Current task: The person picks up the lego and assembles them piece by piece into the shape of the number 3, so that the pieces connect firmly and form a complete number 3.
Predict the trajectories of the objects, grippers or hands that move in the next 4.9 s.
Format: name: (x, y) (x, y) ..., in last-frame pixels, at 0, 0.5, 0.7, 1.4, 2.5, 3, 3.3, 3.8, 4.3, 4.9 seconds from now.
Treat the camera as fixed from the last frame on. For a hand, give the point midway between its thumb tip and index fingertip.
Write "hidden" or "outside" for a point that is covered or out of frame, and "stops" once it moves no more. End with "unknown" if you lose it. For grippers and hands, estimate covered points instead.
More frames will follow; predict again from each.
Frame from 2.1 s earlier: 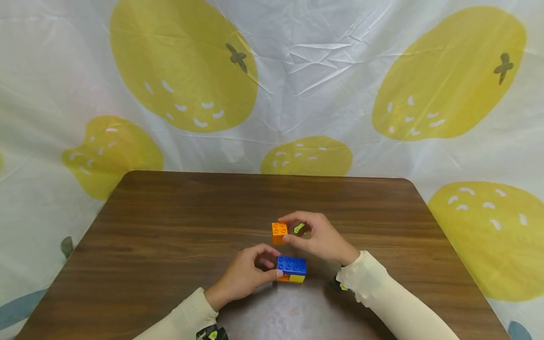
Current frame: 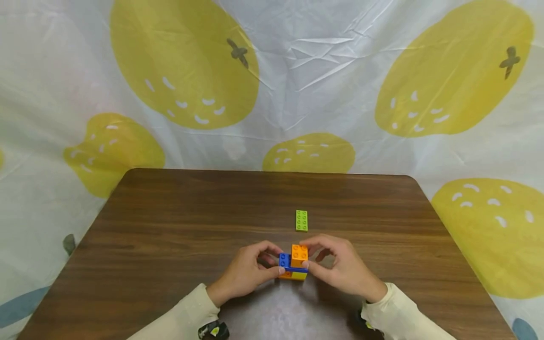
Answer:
right hand: (303, 250) (305, 251) (305, 252) (304, 252) (302, 252) (304, 253) (304, 252) (301, 249) (304, 246) (307, 235)

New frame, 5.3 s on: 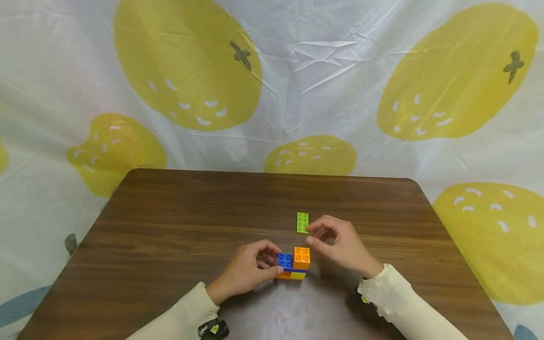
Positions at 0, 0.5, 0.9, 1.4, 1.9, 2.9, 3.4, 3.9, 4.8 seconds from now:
right hand: (308, 232) (305, 226) (304, 222) (302, 219) (300, 220) (301, 226) stops

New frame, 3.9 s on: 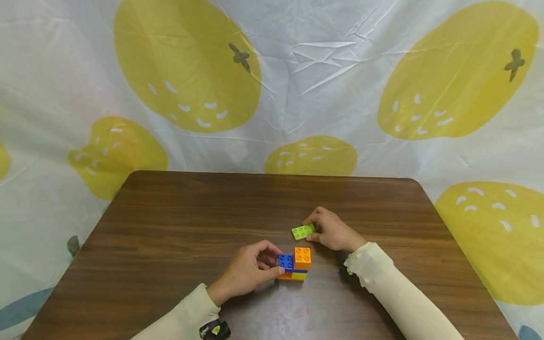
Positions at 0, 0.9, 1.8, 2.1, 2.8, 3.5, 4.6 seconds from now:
lime green flat lego plate: (303, 231) (301, 229) (302, 225) (304, 225) (301, 229) (299, 238) (297, 250)
right hand: (305, 228) (305, 226) (306, 224) (307, 224) (306, 229) (304, 238) (303, 247)

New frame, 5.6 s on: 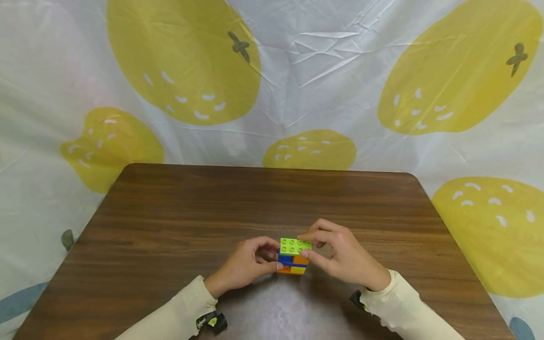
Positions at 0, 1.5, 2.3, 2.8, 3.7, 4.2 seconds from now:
right hand: (301, 243) (299, 245) (301, 243) (304, 245) (303, 253) (302, 254)

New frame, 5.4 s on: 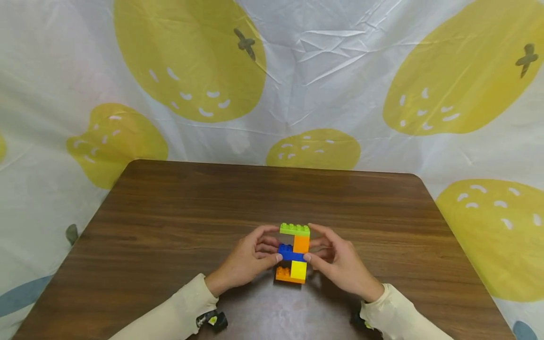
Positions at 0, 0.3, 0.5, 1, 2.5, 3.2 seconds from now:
orange square lego brick: (301, 244) (299, 238) (298, 237) (293, 229) (288, 217) (288, 217)
lime green flat lego plate: (295, 230) (293, 225) (291, 224) (287, 217) (282, 207) (282, 209)
blue, yellow and orange lego stack: (292, 264) (292, 262) (291, 261) (289, 254) (284, 238) (285, 238)
left hand: (284, 238) (283, 234) (282, 233) (278, 227) (275, 215) (276, 216)
right hand: (307, 238) (306, 235) (305, 233) (300, 227) (294, 216) (294, 217)

